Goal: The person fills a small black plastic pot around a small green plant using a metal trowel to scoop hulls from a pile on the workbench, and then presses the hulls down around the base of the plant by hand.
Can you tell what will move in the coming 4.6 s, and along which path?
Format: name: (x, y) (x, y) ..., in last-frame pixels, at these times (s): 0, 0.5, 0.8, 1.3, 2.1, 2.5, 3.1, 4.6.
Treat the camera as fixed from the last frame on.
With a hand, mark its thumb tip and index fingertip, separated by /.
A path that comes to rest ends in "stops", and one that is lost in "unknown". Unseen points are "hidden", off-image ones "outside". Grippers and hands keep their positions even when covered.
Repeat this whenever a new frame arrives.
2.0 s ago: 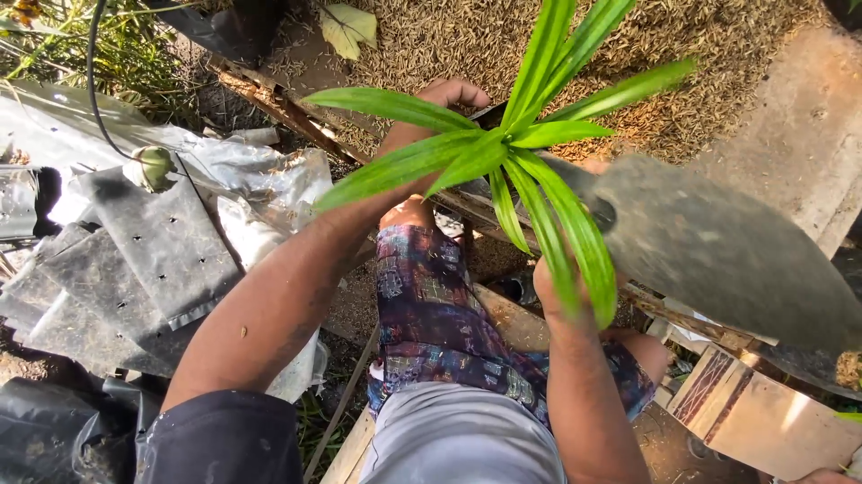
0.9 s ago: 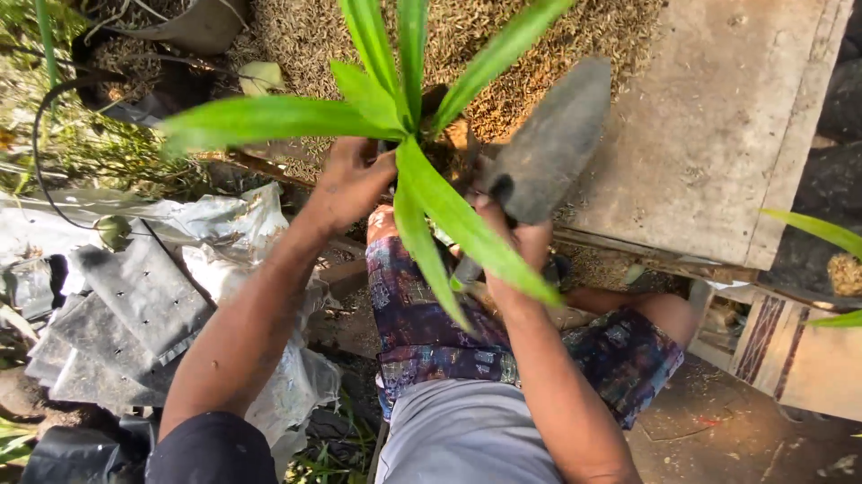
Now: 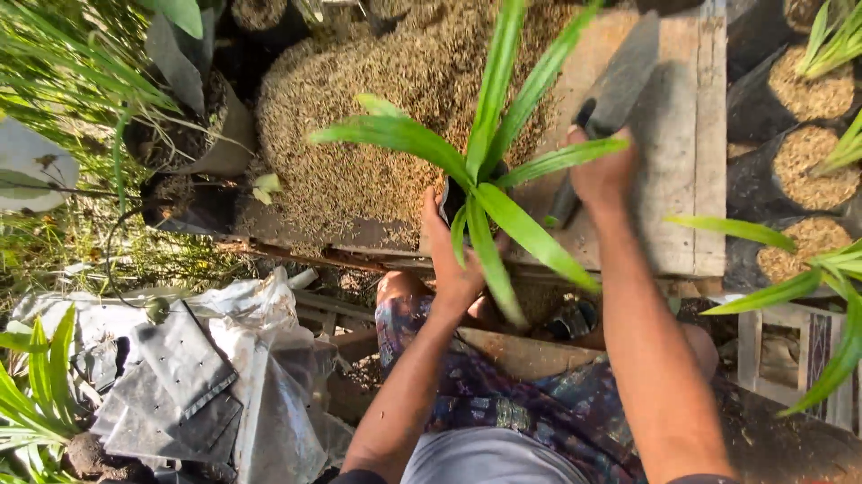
metal trowel with black, green-tipped handle: (606, 110) (595, 118) stops
left hand: (504, 240)/(426, 184) (479, 252)/(421, 188) (444, 235)/(418, 183) (429, 207)/(434, 186) (414, 176)/(421, 169) (410, 184)/(427, 174) (433, 172)/(452, 146) (395, 207)/(428, 182)
right hand: (567, 129)/(578, 139) (562, 138)/(562, 154) (566, 141)/(556, 156) (564, 146)/(551, 159) (566, 139)/(552, 153) stops

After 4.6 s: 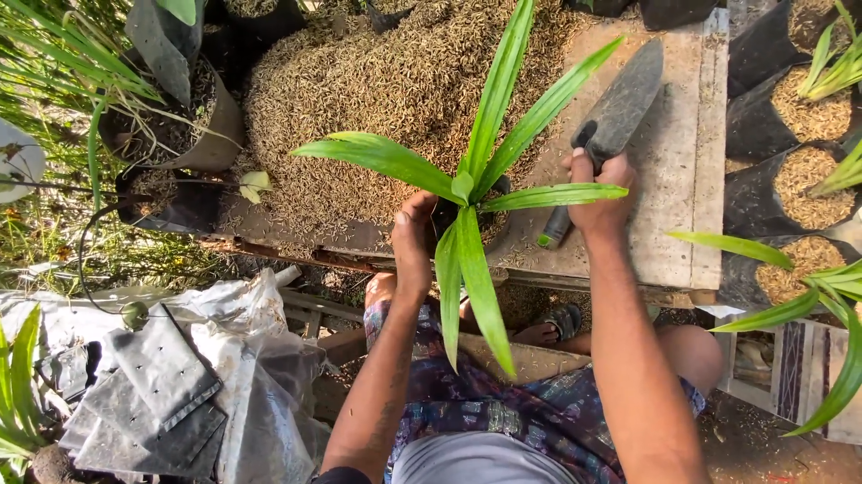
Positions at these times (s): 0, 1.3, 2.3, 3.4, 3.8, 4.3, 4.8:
metal trowel with black, green-tipped handle: (606, 130) (608, 122) (611, 169) (568, 151) (643, 154) (582, 159) (590, 169)
left hand: (397, 217)/(432, 191) (409, 206)/(439, 194) (416, 206)/(441, 197) (417, 215)/(446, 191) stops
right hand: (574, 152)/(562, 164) (581, 148)/(576, 163) (622, 199)/(588, 148) (547, 120)/(560, 140) (637, 170)/(636, 153) (584, 163)/(569, 149) (617, 191)/(579, 162)

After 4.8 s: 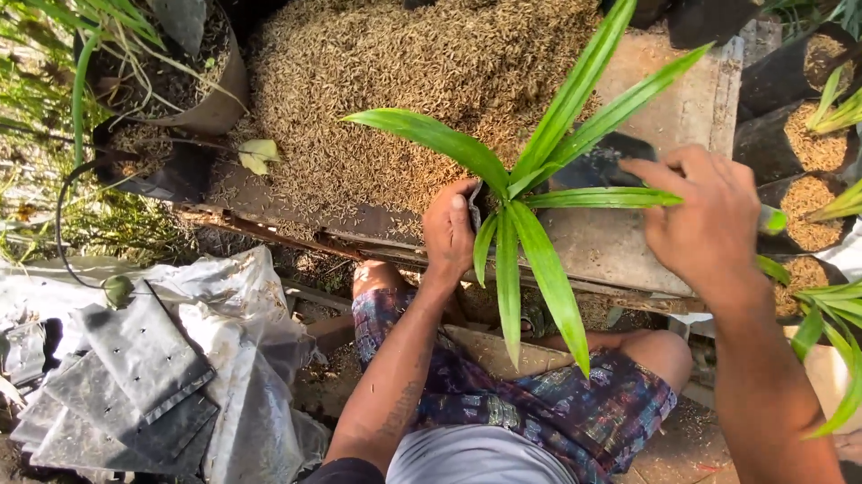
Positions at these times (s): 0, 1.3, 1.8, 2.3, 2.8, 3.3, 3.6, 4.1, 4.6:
metal trowel with black, green-tipped handle: (633, 175) (718, 97) (710, 126) (649, 177) (645, 199) (652, 220) (638, 228) (679, 242) (658, 216)
right hand: (656, 199)/(625, 167) (658, 148)/(683, 119) (614, 160)/(634, 132) (567, 182)/(591, 165) (563, 191)/(576, 183) (567, 207)/(580, 192) (559, 214)/(567, 210) (592, 215)/(619, 195) (584, 221)/(603, 205)

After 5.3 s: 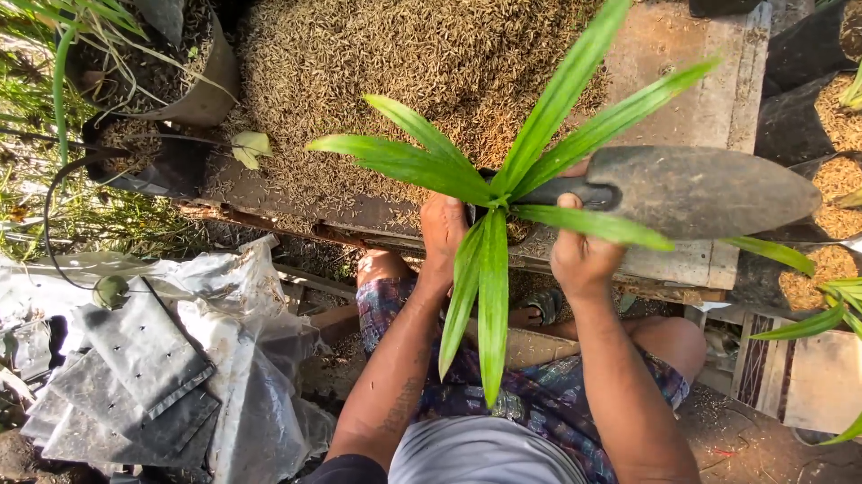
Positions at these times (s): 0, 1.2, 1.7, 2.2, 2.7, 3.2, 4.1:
metal trowel with black, green-tipped handle: (653, 195) (648, 218) (647, 224) (654, 212) (650, 234) (656, 227) (661, 214)
left hand: (448, 201)/(470, 184) (447, 209)/(468, 209) (447, 206)/(467, 211) (447, 203)/(466, 211) (444, 203)/(461, 217) (446, 204)/(466, 212) (452, 198)/(483, 197)
right hand: (568, 193)/(560, 222) (565, 218)/(568, 227) (586, 210)/(602, 184) (563, 212)/(569, 205) (570, 214)/(580, 199) (580, 206)/(585, 187) (588, 208)/(589, 196)

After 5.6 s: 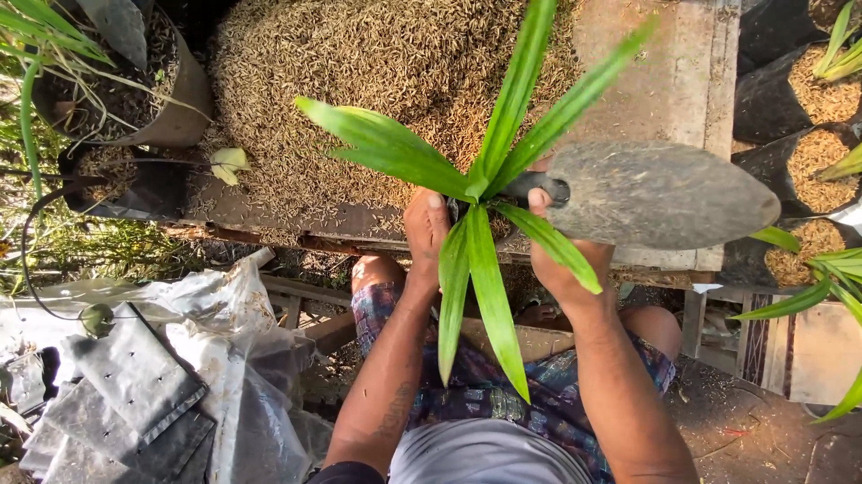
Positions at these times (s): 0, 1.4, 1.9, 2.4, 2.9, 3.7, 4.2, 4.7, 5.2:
metal trowel with black, green-tipped handle: (616, 194) (637, 215) (633, 186) (620, 181) (631, 193) (611, 182) (594, 192) (635, 185) (636, 206)
right hand: (536, 199)/(546, 190) (535, 205)/(537, 196) (539, 196)/(559, 185) (533, 181)/(553, 162) (546, 201)/(564, 192) (557, 202)/(560, 190) (524, 198)/(528, 191) (541, 199)/(537, 213) (550, 205)/(570, 208)

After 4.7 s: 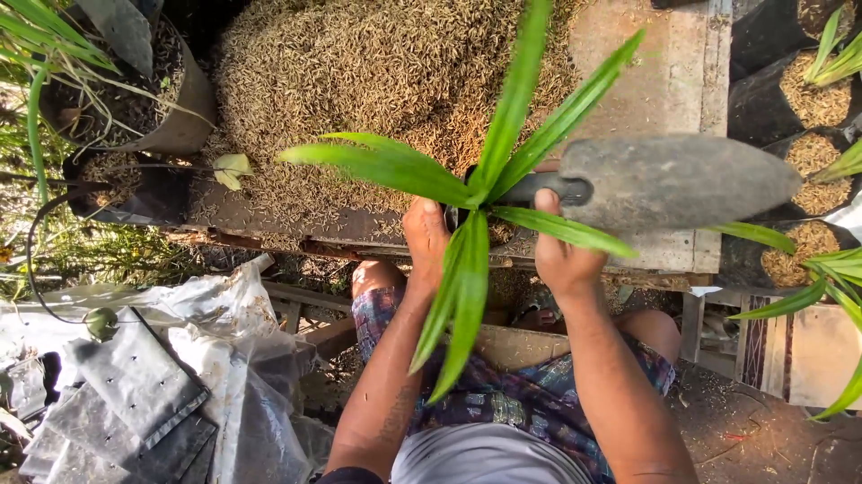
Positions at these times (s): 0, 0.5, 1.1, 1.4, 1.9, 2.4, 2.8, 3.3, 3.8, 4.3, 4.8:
metal trowel with black, green-tipped handle: (633, 186) (634, 207) (635, 200) (647, 201) (628, 215) (626, 188) (627, 199) (650, 202) (657, 203) (733, 164) (593, 137)
left hand: (427, 212)/(440, 187) (425, 213)/(438, 188) (423, 210)/(438, 184) (422, 213)/(438, 186) (421, 210)/(437, 183) (418, 206)/(434, 178) (416, 215)/(432, 186) (415, 212)/(433, 184) (415, 211)/(434, 180) (414, 209)/(434, 177) (438, 227)/(430, 166)
right hand: (541, 200)/(537, 214) (550, 205)/(570, 208) (549, 211)/(558, 198) (554, 218)/(543, 210) (552, 217)/(561, 200) (544, 187)/(537, 214) (551, 205)/(572, 198) (568, 206)/(573, 190) (567, 212)/(566, 195) (639, 185)/(639, 163) (592, 180)/(600, 140)

